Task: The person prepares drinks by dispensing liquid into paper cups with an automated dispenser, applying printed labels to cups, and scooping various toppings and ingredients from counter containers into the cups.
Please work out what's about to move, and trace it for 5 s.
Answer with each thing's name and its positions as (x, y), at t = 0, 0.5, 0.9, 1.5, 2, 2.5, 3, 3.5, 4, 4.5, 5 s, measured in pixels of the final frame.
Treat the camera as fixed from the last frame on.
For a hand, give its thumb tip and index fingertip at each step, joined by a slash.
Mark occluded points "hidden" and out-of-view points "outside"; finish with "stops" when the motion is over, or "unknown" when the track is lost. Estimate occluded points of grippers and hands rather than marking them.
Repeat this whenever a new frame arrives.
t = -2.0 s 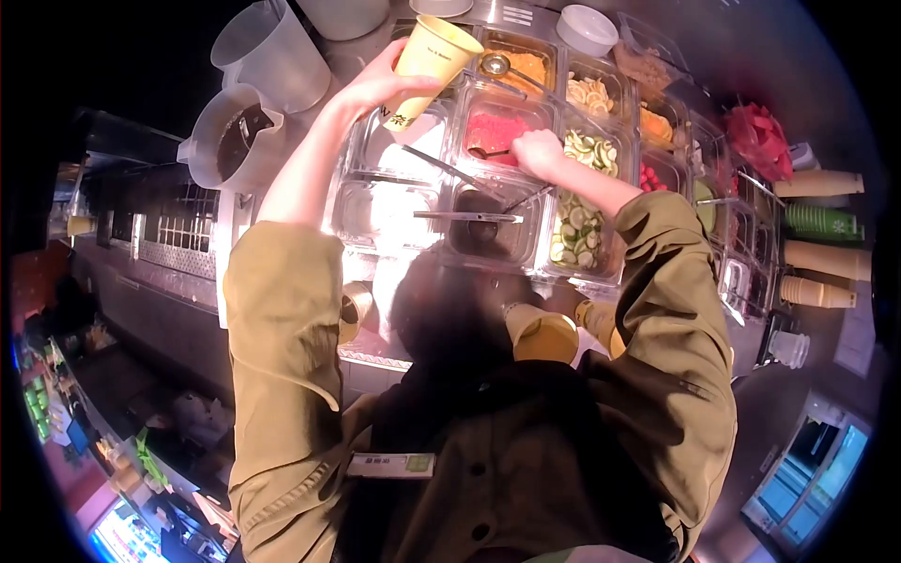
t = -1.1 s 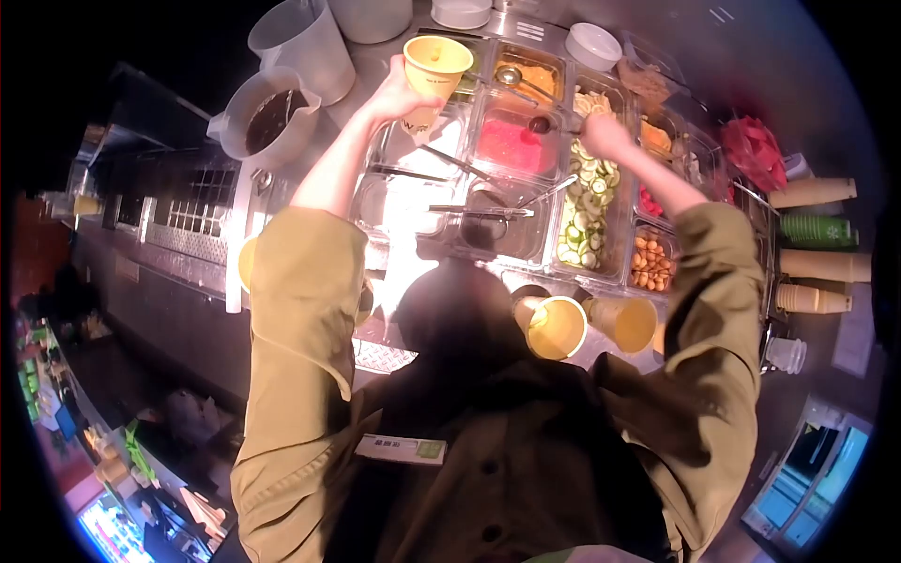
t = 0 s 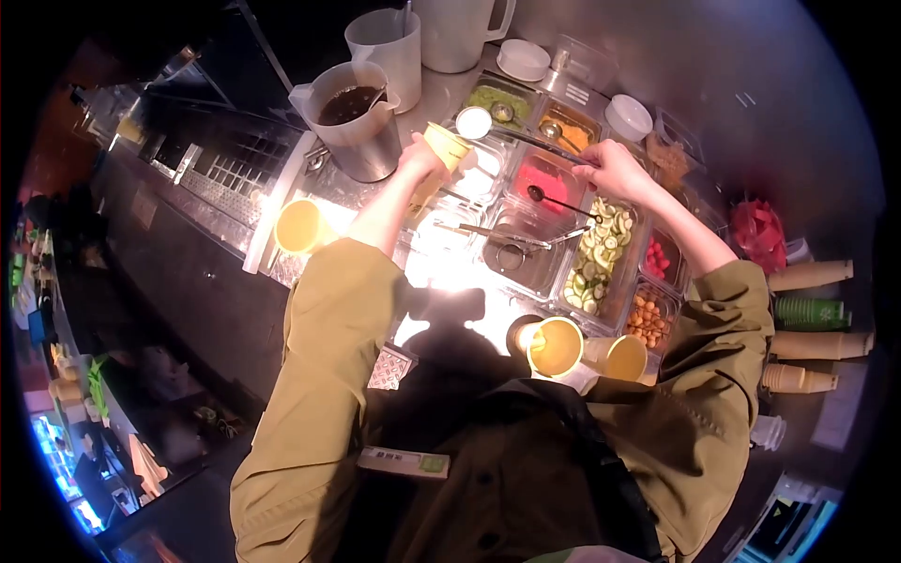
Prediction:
yellow paper cup: (441, 158) (439, 116) (437, 90) (433, 67) (427, 60) (429, 59) (420, 56) (417, 51) (415, 39) stops
metal topping ladle: (524, 137) (538, 114) (496, 176) (483, 188) stops
long-handled slotted ladle: (407, 17) (407, 17) (407, 17) (394, 34) outside (393, 34) (395, 9) outside (430, 2) (425, 1) outside
left hand: (450, 179)/(417, 144) (458, 141)/(415, 109) (454, 109)/(413, 89) (443, 81)/(401, 64) (448, 73)/(397, 63) (442, 72)/(397, 58) (442, 66)/(387, 58) (444, 60)/(387, 56) (441, 45)/(383, 43) (439, 48)/(381, 43) (436, 52)/(378, 42)
right hand: (576, 170)/(583, 173) (593, 164)/(590, 175) (534, 182)/(540, 177) (402, 26)/(398, 17) outside (400, 27)/(405, 28) outside outside (495, 8)/outside outside outside

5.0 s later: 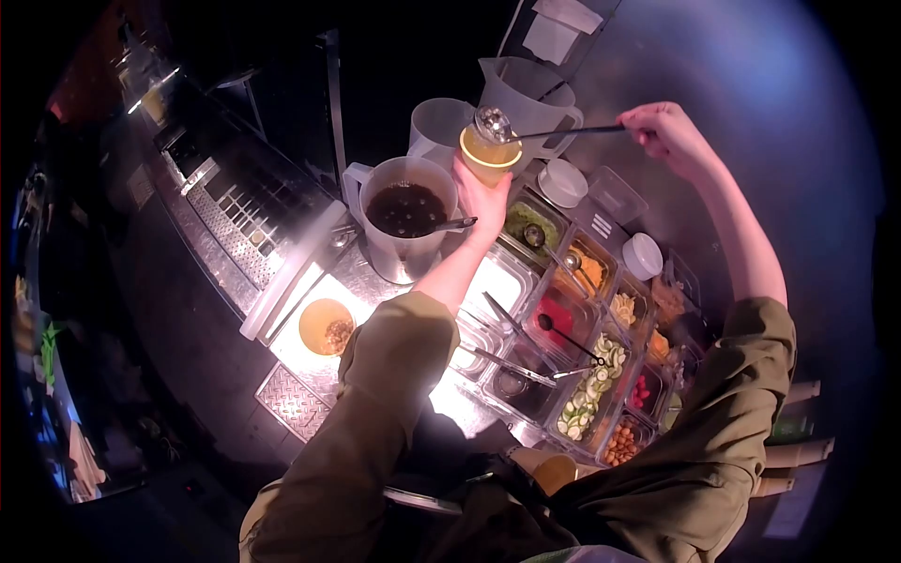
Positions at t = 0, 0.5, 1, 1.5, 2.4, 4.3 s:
yellow paper cup: (490, 156) (505, 186) hidden hidden (659, 537) (659, 537)
long-handled slotted ladle: (552, 132) (481, 123) hidden hidden hidden hidden
left hand: (510, 177)/(458, 147) (523, 211)/(479, 168) unknown
right hand: (631, 119)/(622, 123) (491, 96)/(497, 100) unknown

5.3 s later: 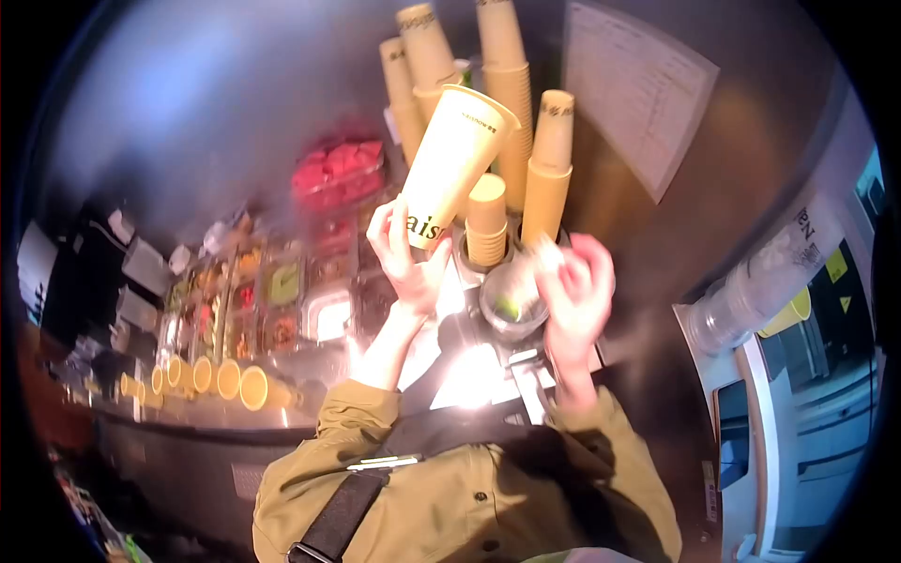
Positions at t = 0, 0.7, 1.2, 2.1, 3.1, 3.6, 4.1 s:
yellow paper cup: (450, 165) (300, 273) (286, 298) (311, 261) (315, 259) (311, 287) (336, 283)
printed drink label: (546, 258) (313, 272) (288, 309) hidden hidden hidden hidden
black topping spoon: hidden hidden (336, 248) (393, 249) stops
black topping spoon: hidden hidden hidden (412, 310) (413, 306) (400, 307) (374, 289)
left hand: (442, 236)/(402, 195) (295, 312)/(315, 302) (267, 301)/(280, 287) (330, 264)/(307, 241) (334, 266)/(304, 244) (327, 295)/(305, 269) (349, 299)/(334, 267)
right hand: (542, 273)/(571, 246) (299, 271)/(316, 228) (297, 298)/(303, 281) (395, 253)/(397, 253) (406, 300)/(409, 299) (400, 304)/(401, 304) (391, 290)/(382, 283)

